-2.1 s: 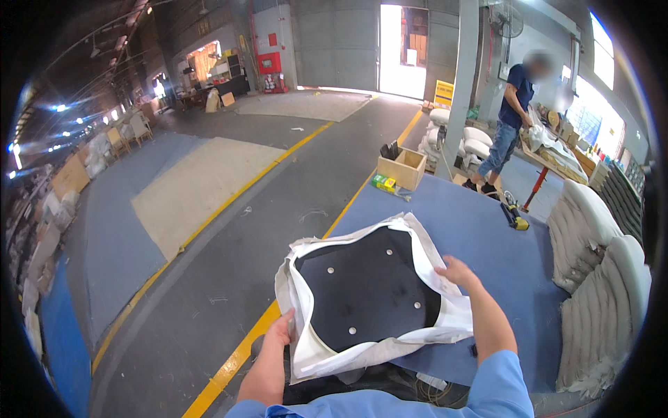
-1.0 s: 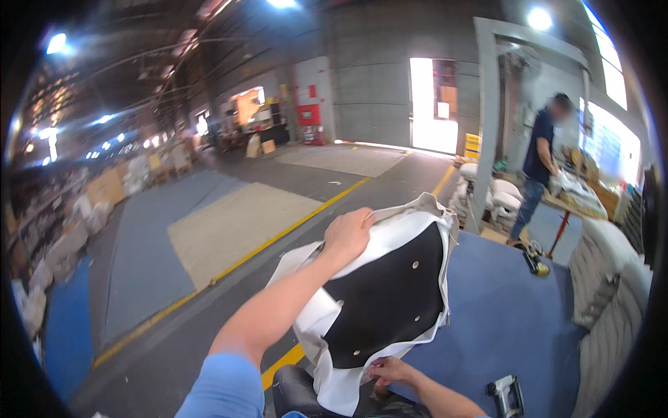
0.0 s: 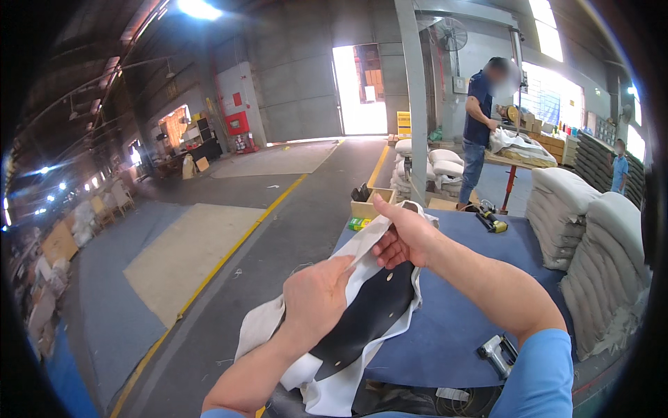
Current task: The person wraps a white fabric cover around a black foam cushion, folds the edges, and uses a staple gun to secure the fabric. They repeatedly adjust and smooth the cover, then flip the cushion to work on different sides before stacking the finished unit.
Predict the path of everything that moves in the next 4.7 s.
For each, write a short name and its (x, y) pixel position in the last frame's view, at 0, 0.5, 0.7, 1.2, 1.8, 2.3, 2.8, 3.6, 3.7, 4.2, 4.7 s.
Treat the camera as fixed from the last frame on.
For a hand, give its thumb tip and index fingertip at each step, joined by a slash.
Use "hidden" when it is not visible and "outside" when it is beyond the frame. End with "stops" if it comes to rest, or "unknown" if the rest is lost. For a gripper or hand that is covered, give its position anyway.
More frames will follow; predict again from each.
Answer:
seat cushion with black base and white fabric cover: (350, 308) (366, 295) (374, 294) (363, 298) (375, 296) (374, 294) (396, 263) (378, 251) (376, 252) (374, 247) (367, 248)
left hand: (349, 269)/(350, 259) (356, 327)/(368, 307) (362, 331)/(374, 312) (338, 334)/(337, 302) (355, 328)/(373, 302) (368, 250)/(374, 239) (420, 191)/(423, 195) (383, 183)/(404, 199) (381, 186)/(406, 212) (382, 204)/(380, 194) (373, 199)/(392, 215)
right hand: (377, 198)/(373, 237) (394, 239)/(389, 280) (393, 251)/(391, 283) (375, 276)/(369, 278) (400, 248)/(393, 270) (401, 268)/(390, 265) (385, 283)/(389, 263) (358, 276)/(356, 257) (357, 277)/(354, 257) (351, 276)/(345, 258) (346, 280)/(339, 263)

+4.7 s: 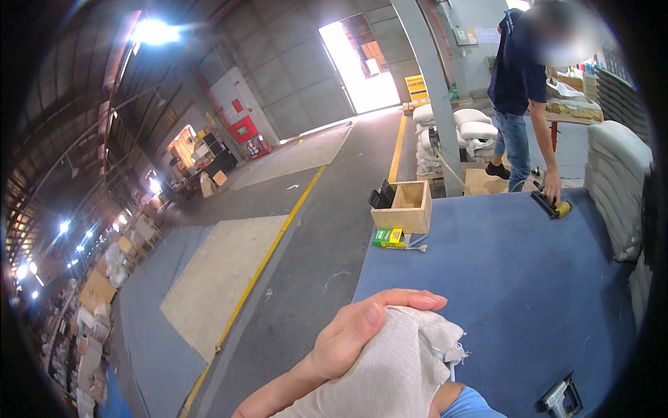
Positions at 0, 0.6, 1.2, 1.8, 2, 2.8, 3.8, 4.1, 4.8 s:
seat cushion with black base and white fabric cover: (381, 376) (358, 389) outside outside outside outside outside stops
silver pneumatic staple gun: (561, 398) (561, 398) (561, 398) (561, 398) (561, 398) (564, 394) outside outside outside
left hand: (382, 298)/(430, 301) (358, 385)/(351, 298) outside/(262, 392) outside outside (254, 407)/(231, 357) outside/(223, 389) outside/(224, 390) outside/(204, 417)
right hand: (351, 407)/(340, 381) outside/(327, 413) outside outside outside (560, 403)/(566, 390) outside outside outside/(481, 397)

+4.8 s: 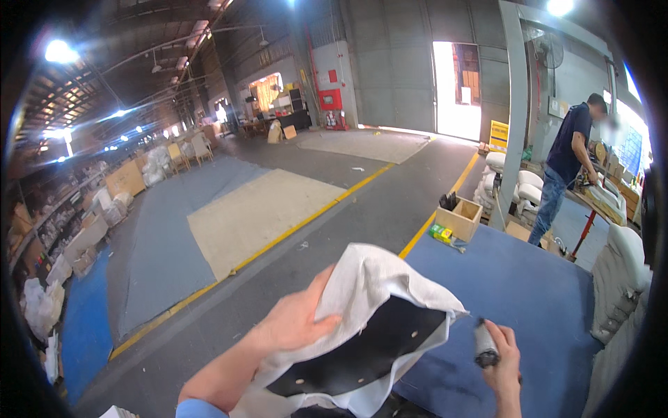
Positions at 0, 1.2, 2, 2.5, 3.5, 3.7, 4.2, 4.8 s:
seat cushion with black base and white fabric cover: (355, 336) (334, 351) (414, 299) (447, 325) (414, 329) (418, 331) (407, 332) (416, 334)
silver pneumatic staple gun: (486, 345) (518, 391) stops
left hand: (337, 318)/(330, 264) (291, 358)/(279, 310) (413, 390)/(426, 365) (407, 328)/(449, 270) (445, 312)/(432, 296) (435, 304)/(423, 296) (440, 294)/(427, 300) (433, 305)/(422, 310)
right hand: (486, 356)/(489, 323) (430, 324)/(409, 319) (435, 213)/(414, 205) (505, 305)/(481, 283) (511, 323)/(495, 319) (525, 322)/(533, 309) (492, 294)/(481, 271) (466, 316)/(470, 311)

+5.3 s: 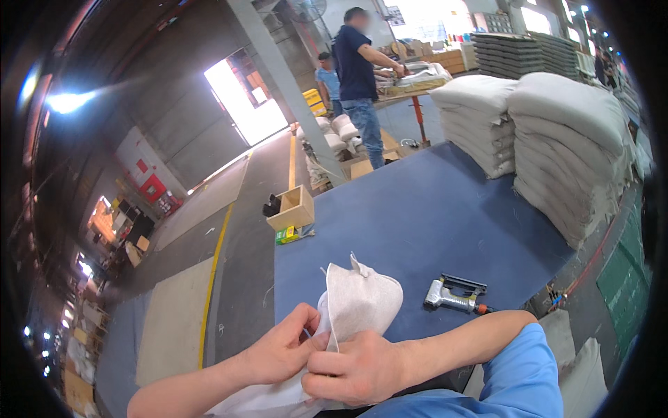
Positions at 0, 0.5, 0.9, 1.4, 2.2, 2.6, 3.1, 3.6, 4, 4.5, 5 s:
seat cushion with black base and white fabric cover: (329, 340) (373, 325) (352, 326) (345, 333) (344, 332) (340, 349) (334, 336) (339, 336) (349, 362) (351, 355) (321, 365)
left hand: (328, 333)/(322, 327) (374, 328)/(373, 301) (360, 321)/(347, 320) (299, 298)/(331, 329) (338, 337)/(354, 330) (325, 339)/(347, 317) (326, 329)/(341, 307) (344, 328)/(353, 304) (353, 322)/(362, 312) (350, 334)/(351, 338) (344, 340)/(346, 348)
right hand: (320, 388)/(318, 383) (320, 405)/(329, 394) (271, 402)/(267, 389) (281, 377)/(280, 372) (276, 386)/(277, 377) (392, 340)/(390, 308) (395, 349)/(417, 252) (301, 393)/(270, 356) (355, 298)/(362, 291) (422, 285)/(415, 277) (355, 340)/(330, 346)

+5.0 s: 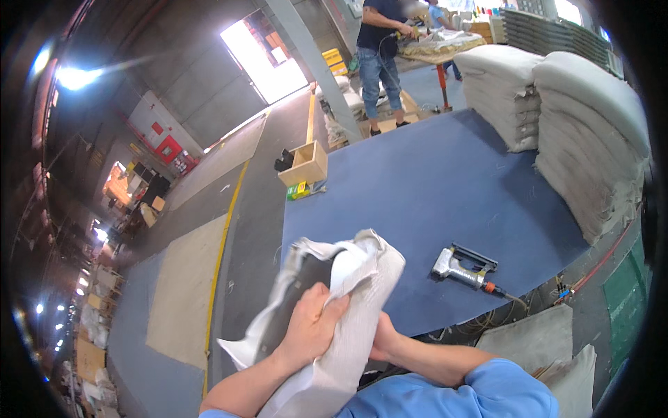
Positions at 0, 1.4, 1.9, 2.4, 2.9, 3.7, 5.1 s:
seat cushion with black base and white fabric cover: (318, 324) (332, 261) (323, 273) (315, 300) (308, 315) (305, 316) (300, 321)
silver pneumatic staple gun: (464, 268) (464, 268) (464, 268) (464, 268) (470, 261) (373, 259) (432, 254)
left hand: (344, 299)/(346, 308) (344, 291)/(343, 293) (345, 290)/(345, 292) (347, 278)/(345, 285) (354, 270)/(352, 278) (356, 269)/(355, 275) (336, 288)/(333, 287)
right hand: (359, 300)/(332, 303) (383, 232)/(368, 230) (372, 245)/(371, 241) (362, 304)/(372, 284) (474, 280)/(471, 268) (375, 274)/(364, 257) (430, 266)/(415, 246)

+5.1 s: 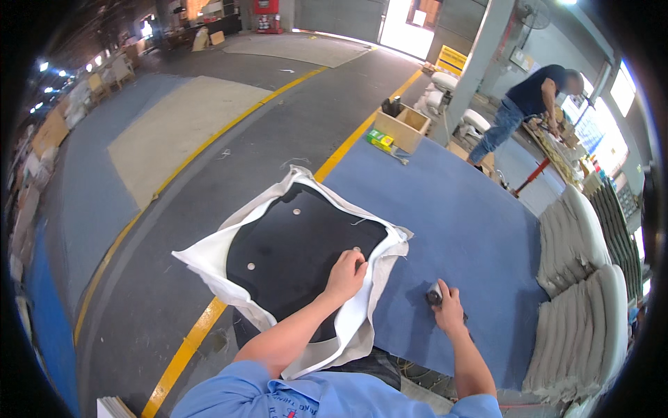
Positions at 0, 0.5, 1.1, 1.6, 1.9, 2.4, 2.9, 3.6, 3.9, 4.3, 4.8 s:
seat cushion with black base and white fabric cover: (297, 266) (306, 257) (356, 234) (368, 247) (364, 243) (397, 247) (444, 266) (422, 254) (430, 253) (421, 261) (416, 293)
left hand: (359, 265)/(357, 262) (252, 293)/(256, 296) (291, 249)/(288, 256) (314, 214)/(334, 211) (342, 275)/(301, 212) (385, 304)/(370, 259) (408, 315)/(401, 264) (364, 315)/(360, 250) (406, 318)/(358, 244) (372, 314)/(316, 248) (258, 303)/(295, 272)
right hand: (435, 307)/(438, 283) (415, 208)/(395, 216) (541, 223)/(513, 202) (376, 193)/(375, 170) (355, 156)/(350, 148) (347, 264)/(380, 207) (405, 256)/(414, 226) (555, 200)/(532, 186) (544, 193)/(517, 177) (547, 213)/(522, 190) (555, 242)/(535, 213)

